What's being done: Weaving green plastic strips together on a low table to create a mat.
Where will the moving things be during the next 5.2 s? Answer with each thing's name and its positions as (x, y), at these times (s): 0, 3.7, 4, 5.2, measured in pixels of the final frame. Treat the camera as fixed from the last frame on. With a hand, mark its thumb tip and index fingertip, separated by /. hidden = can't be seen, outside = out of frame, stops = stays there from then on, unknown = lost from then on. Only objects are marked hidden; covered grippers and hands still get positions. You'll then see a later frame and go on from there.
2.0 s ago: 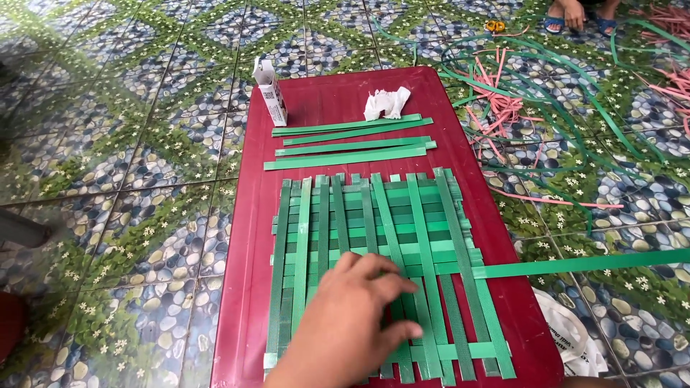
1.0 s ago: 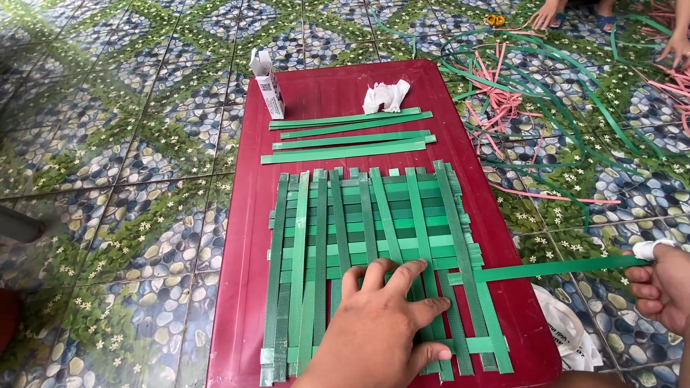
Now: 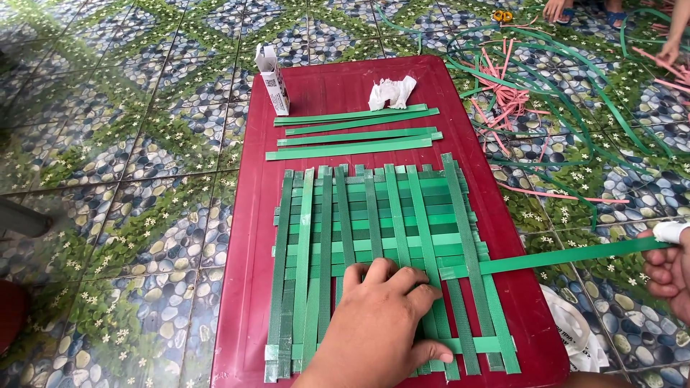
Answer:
green plastic strip: (557, 258) (560, 243) (562, 245) (566, 250)
right hand: (669, 232)/(638, 236) (661, 227)/(640, 228) (663, 225)/(639, 227) (659, 230)/(646, 224)

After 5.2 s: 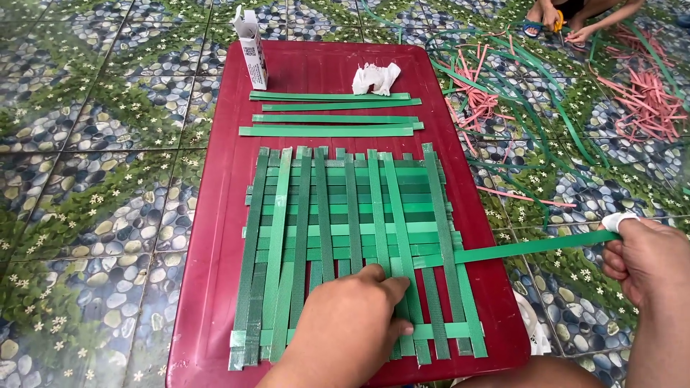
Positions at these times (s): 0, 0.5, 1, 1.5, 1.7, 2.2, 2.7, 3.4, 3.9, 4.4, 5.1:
green plastic strip: (530, 247) (522, 248) (514, 249) (502, 252) (498, 253) (480, 255) (465, 256) (449, 258) (432, 259) (425, 259) (404, 260)
left hand: (407, 329)/(402, 289) (411, 330)/(389, 303) (411, 329)/(392, 300) (389, 329)/(364, 321) (383, 331)/(365, 315) (377, 350)/(348, 325) (347, 341)/(331, 322) (326, 336)/(299, 327) (326, 333)/(303, 321) (285, 319)/(281, 282) (285, 314)/(285, 282)
right hand: (613, 231)/(603, 225) (590, 243)/(592, 240) (568, 234)/(551, 233) (564, 237)/(545, 239) (560, 237)/(538, 240) (555, 241)/(530, 237) (542, 242)/(522, 243) (547, 250)/(529, 246) (532, 253)/(515, 246) (524, 252)/(510, 244) (514, 251)/(499, 246)

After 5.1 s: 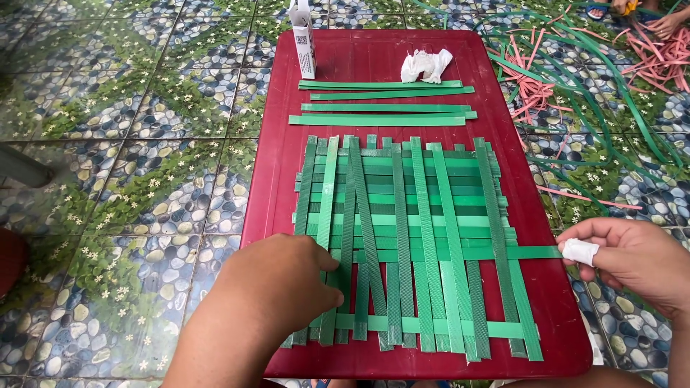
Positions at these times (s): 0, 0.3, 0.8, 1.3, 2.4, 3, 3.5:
green plastic strip: (448, 254) (443, 253) (440, 253) (439, 253) (419, 249) stops
left hand: (335, 297)/(333, 267) (336, 297)/(334, 267) (335, 298)/(334, 266) (305, 287)/(302, 257) (309, 280)/(297, 246) (314, 282)/(292, 228) (314, 284)/(296, 225)
right hand: (575, 252)/(556, 245) (574, 251)/(557, 244) (561, 260)/(556, 245) (554, 260)/(550, 244) (538, 259)/(534, 239) stops

